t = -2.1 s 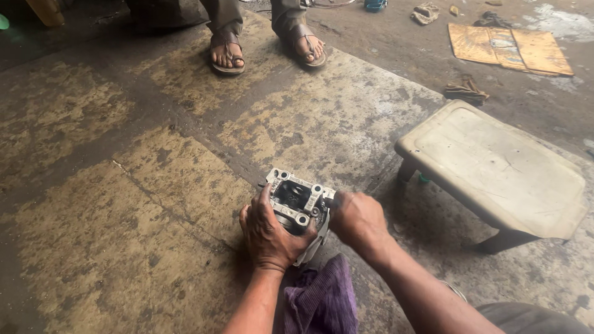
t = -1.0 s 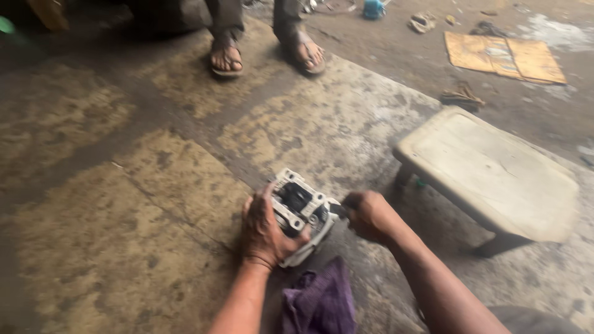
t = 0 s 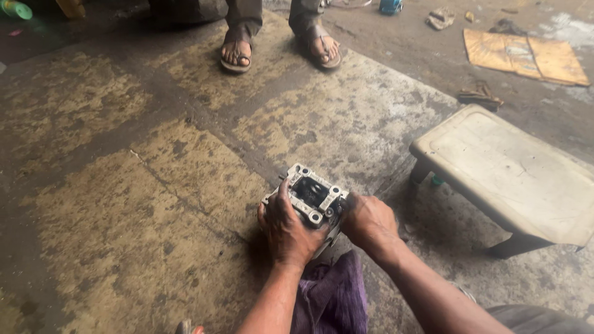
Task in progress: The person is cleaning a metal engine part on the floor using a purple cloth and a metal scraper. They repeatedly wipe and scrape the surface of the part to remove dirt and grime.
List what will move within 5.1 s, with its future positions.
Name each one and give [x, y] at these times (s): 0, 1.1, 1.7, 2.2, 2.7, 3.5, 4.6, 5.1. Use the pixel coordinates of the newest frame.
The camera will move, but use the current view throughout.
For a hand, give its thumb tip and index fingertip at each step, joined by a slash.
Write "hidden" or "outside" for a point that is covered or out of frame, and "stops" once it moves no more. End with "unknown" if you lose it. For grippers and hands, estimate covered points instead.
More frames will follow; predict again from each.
flat metal scraper: [343, 204] [336, 214] [343, 207] [347, 208] [348, 212] [352, 222] [349, 220] [340, 211]
left hand: [329, 224]/[282, 182] [324, 227]/[277, 185] [328, 226]/[281, 183] [328, 225]/[283, 181] [327, 228]/[285, 181] [330, 210]/[298, 168] [325, 205]/[281, 180] [314, 202]/[280, 181]
right hand: [345, 206]/[350, 214] [337, 223]/[343, 221] [344, 212]/[351, 218] [348, 205]/[356, 215] [346, 217]/[352, 220] [343, 222]/[359, 235] [356, 219]/[359, 227] [345, 211]/[350, 230]

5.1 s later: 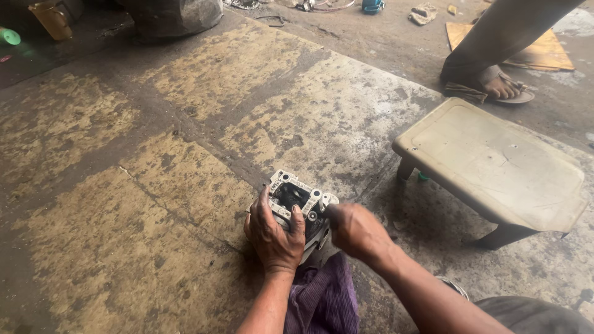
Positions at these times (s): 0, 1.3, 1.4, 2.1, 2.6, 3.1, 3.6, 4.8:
right hand: [333, 213]/[339, 232] [327, 230]/[325, 225] [340, 219]/[335, 219] [329, 223]/[326, 225] [332, 220]/[328, 226] [345, 221]/[343, 217] [334, 211]/[337, 219] [327, 229]/[326, 239]

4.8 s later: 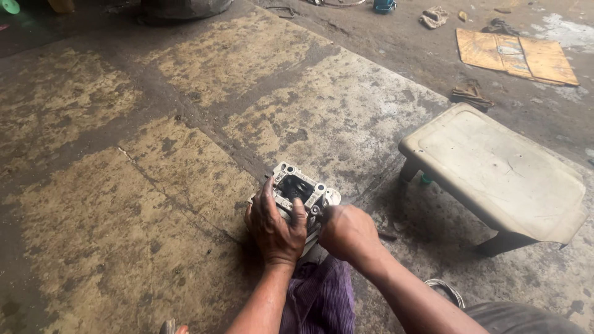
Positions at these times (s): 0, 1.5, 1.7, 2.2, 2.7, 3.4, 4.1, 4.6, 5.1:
flat metal scraper: [326, 212] [349, 208] [338, 207] [328, 210] [331, 200] [328, 203] [329, 210] [337, 209] [322, 225]
left hand: [296, 199]/[268, 178] [289, 198]/[268, 178] [307, 200]/[270, 178] [310, 199]/[270, 177] [305, 197]/[270, 177] [304, 198]/[269, 177] [307, 197]/[270, 176] [285, 198]/[267, 177] [277, 199]/[267, 176]
right hand: [331, 222]/[329, 231] [362, 223]/[341, 212] [349, 207]/[346, 207] [333, 214]/[336, 229] [342, 204]/[340, 207] [332, 207]/[335, 214] [343, 219]/[348, 216] [350, 208]/[351, 216] [335, 219]/[340, 236]

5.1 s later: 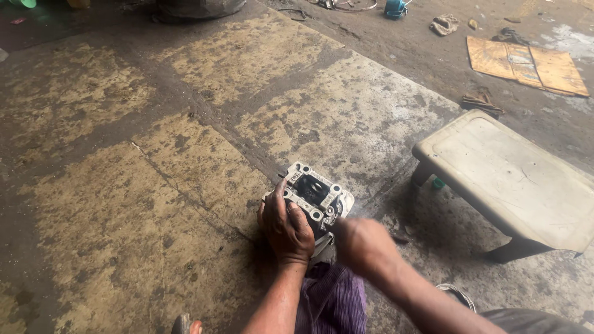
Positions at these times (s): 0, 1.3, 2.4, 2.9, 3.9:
silver metal engine part: [309, 204] [310, 205] [309, 202] [309, 201] [321, 201]
flat metal scraper: [334, 228] [345, 204] [345, 203] [350, 205] [366, 198]
left hand: [293, 201]/[282, 177] [336, 204]/[286, 178] [334, 203]/[287, 176] [334, 203]/[288, 174] [338, 225]/[312, 159]
right hand: [347, 223]/[352, 240] [360, 208]/[360, 221] [349, 203]/[350, 216] [350, 194]/[350, 206] [378, 196]/[373, 205]

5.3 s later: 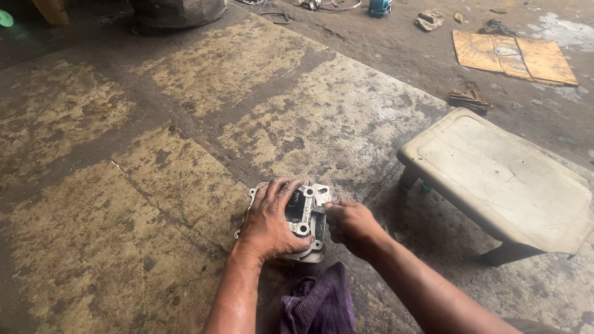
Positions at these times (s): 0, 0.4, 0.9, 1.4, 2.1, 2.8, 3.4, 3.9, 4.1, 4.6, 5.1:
purple cloth: [318, 302] [318, 302] [318, 310] [317, 283] [369, 238] [338, 211] [335, 208] [348, 217] [333, 197] [365, 215] [386, 202]
flat metal scraper: [321, 210] [319, 205] hidden hidden [353, 271] stops
left hand: [308, 243]/[298, 180] [310, 239]/[297, 178] [319, 226]/[296, 173] [329, 243]/[318, 246] [314, 191]/[282, 169] [312, 202]/[283, 178] [301, 204]/[281, 180] [314, 214]/[283, 176] [312, 213]/[284, 177] [313, 212]/[280, 179] [311, 209]/[279, 178]
right hand: [326, 207]/[324, 210] [323, 207]/[325, 202] [342, 295]/[351, 292] [377, 258]/[376, 254] [344, 216]/[331, 185] [346, 250]/[327, 237] [328, 224]/[316, 181] [339, 223]/[322, 192] [321, 203]/[310, 167] [387, 236]/[380, 199] [356, 275]/[348, 261]

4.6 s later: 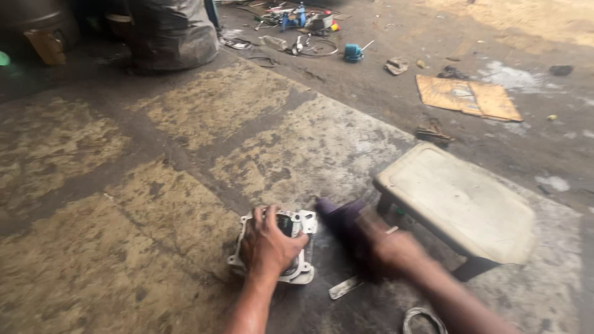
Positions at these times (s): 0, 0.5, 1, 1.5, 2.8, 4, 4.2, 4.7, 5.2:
purple cloth: [351, 232] [369, 219] stops
flat metal scraper: [344, 288] [338, 281] [316, 208] [316, 209] [318, 211] [316, 210] [314, 210] [316, 210] [323, 205]
right hand: [372, 252]/[364, 219] [345, 290]/[337, 277] [319, 212]/[320, 191] [324, 217]/[325, 201] [325, 218]/[325, 201] [321, 216]/[324, 207] [318, 218]/[321, 209] [323, 219]/[322, 206] [325, 211]/[328, 200]

